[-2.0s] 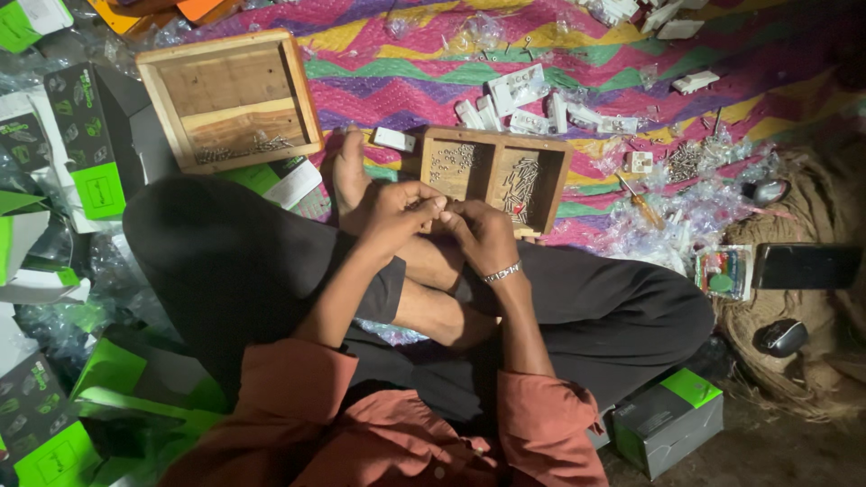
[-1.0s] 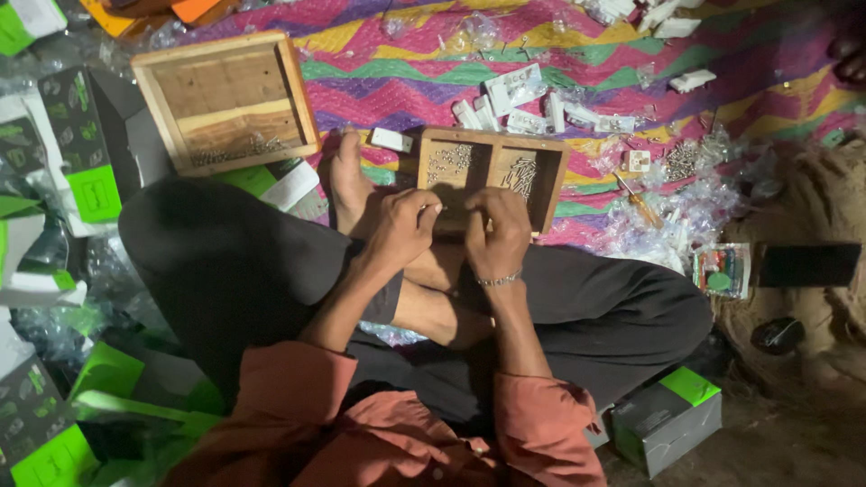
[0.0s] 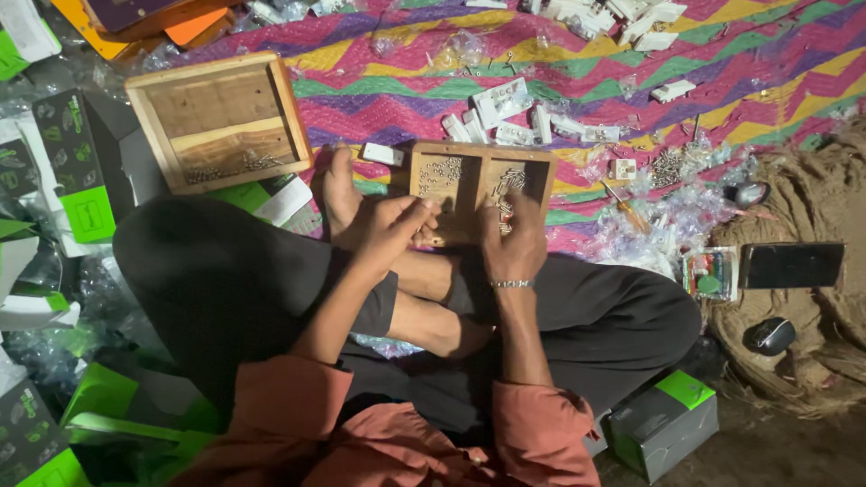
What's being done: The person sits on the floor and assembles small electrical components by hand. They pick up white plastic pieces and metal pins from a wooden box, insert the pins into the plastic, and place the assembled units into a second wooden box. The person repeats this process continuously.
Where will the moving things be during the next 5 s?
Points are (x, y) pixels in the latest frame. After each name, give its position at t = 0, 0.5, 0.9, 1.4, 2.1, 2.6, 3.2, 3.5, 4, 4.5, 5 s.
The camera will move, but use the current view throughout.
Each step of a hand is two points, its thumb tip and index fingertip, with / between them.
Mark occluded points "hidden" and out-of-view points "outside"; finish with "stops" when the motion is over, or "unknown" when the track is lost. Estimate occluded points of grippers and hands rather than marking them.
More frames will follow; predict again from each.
bunch of small metal screws: (421, 231) (419, 226) (415, 223) (411, 222) (412, 223) (412, 221) (419, 226) (421, 218) (420, 216) (416, 214) (426, 222)
left hand: (428, 203)/(440, 211) (422, 204)/(441, 204) (434, 214)/(440, 216) (438, 216)/(439, 220) (434, 221)/(438, 226) (437, 220)/(436, 217) (437, 221)/(436, 217) (438, 216)/(437, 211) (435, 216)/(435, 211) (431, 214)/(432, 209) (435, 200)/(446, 209)
right hand: (488, 204)/(507, 188) (428, 227)/(434, 220) (442, 218)/(443, 211) (440, 222)/(441, 209) (441, 223)/(439, 211) (454, 229)/(450, 215) (442, 239)/(440, 218) (448, 229)/(441, 207) (449, 227)/(448, 209) (442, 225)/(442, 210) (483, 205)/(502, 190)

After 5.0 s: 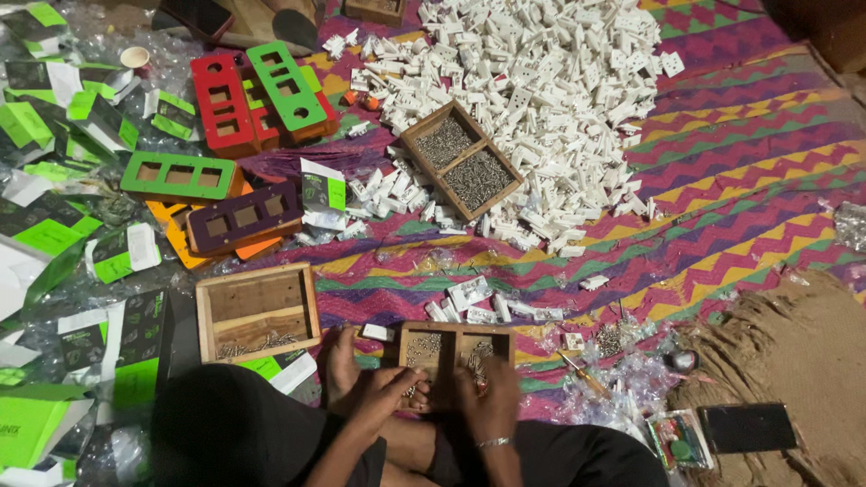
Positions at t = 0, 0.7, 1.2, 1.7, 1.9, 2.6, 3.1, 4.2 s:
left hand: (418, 370)/(428, 379) (420, 374)/(428, 380) (415, 373)/(422, 380) (419, 390)/(418, 387) (416, 388)/(416, 384) (409, 382)/(405, 383) stops
right hand: (461, 373)/(477, 359) (426, 383)/(424, 376) (423, 393)/(417, 372) (432, 395)/(428, 384) (441, 390)/(437, 382) (427, 396)/(420, 383) (418, 401)/(418, 384) (415, 400)/(415, 384)

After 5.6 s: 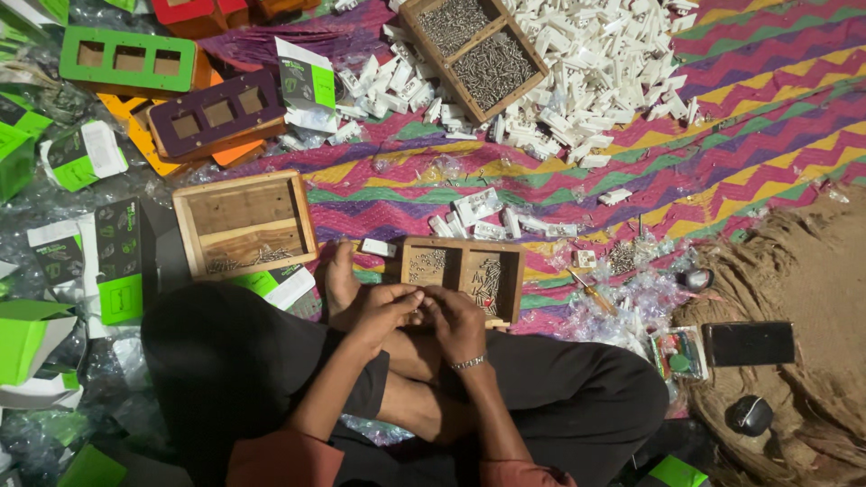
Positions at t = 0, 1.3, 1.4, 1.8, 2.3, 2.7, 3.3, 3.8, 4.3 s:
bunch of small metal screws: (403, 300) (400, 306) (400, 305) (399, 305) (402, 305) (408, 300) (415, 306) (421, 311) hidden
left hand: (421, 293)/(430, 294) (425, 305)/(422, 311) (422, 304)/(419, 304) (414, 298)/(411, 300) (414, 296)/(411, 297) (423, 292)/(419, 293) (426, 281)/(438, 281) (430, 288)/(440, 290) (437, 290)/(443, 293)

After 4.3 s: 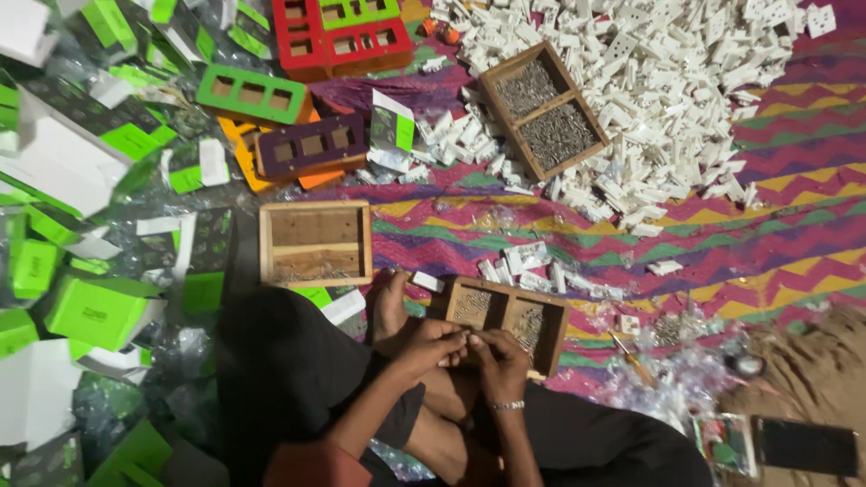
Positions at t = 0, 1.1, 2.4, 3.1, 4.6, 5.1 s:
left hand: (469, 335)/(475, 339) (469, 335)/(464, 336) (471, 330)/(470, 330) (467, 330)/(464, 332) stops

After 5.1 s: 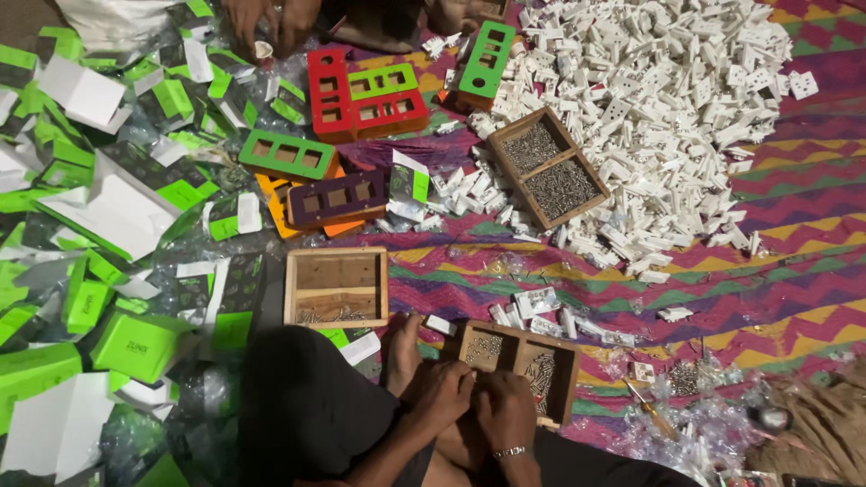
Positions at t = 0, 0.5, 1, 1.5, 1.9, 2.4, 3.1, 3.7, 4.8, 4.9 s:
left hand: (474, 374)/(470, 376) (471, 375)/(463, 379) (458, 363)/(472, 372) (466, 373)/(478, 375) (471, 377)/(481, 385) (478, 379)/(482, 383) (482, 387)/(480, 391) (477, 394)/(479, 394) (476, 391)/(473, 391) (474, 390)/(472, 389)
right hand: (485, 393)/(485, 377) (473, 392)/(475, 383) (464, 392)/(470, 378) (467, 389)/(470, 383) (476, 388)/(475, 376) (483, 383)/(483, 379) (482, 393)/(485, 384) stops

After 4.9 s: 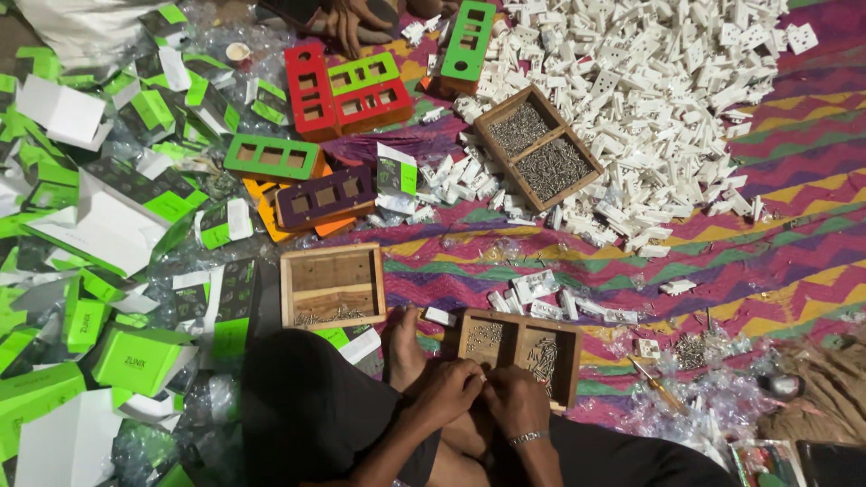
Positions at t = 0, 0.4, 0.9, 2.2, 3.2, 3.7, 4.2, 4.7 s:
left hand: (481, 377)/(479, 375) (478, 372)/(472, 374) (479, 373)/(472, 378) (481, 379)/(478, 378) (476, 372)/(474, 377) (472, 379)/(475, 373) (471, 373)/(473, 364) (471, 355)/(472, 350)
right hand: (487, 385)/(490, 374) (484, 387)/(484, 373) (484, 391)/(482, 378) (486, 397)/(489, 388) (480, 385)/(477, 381) (482, 373)/(477, 372) (481, 370)/(475, 370) (480, 380)/(477, 355)

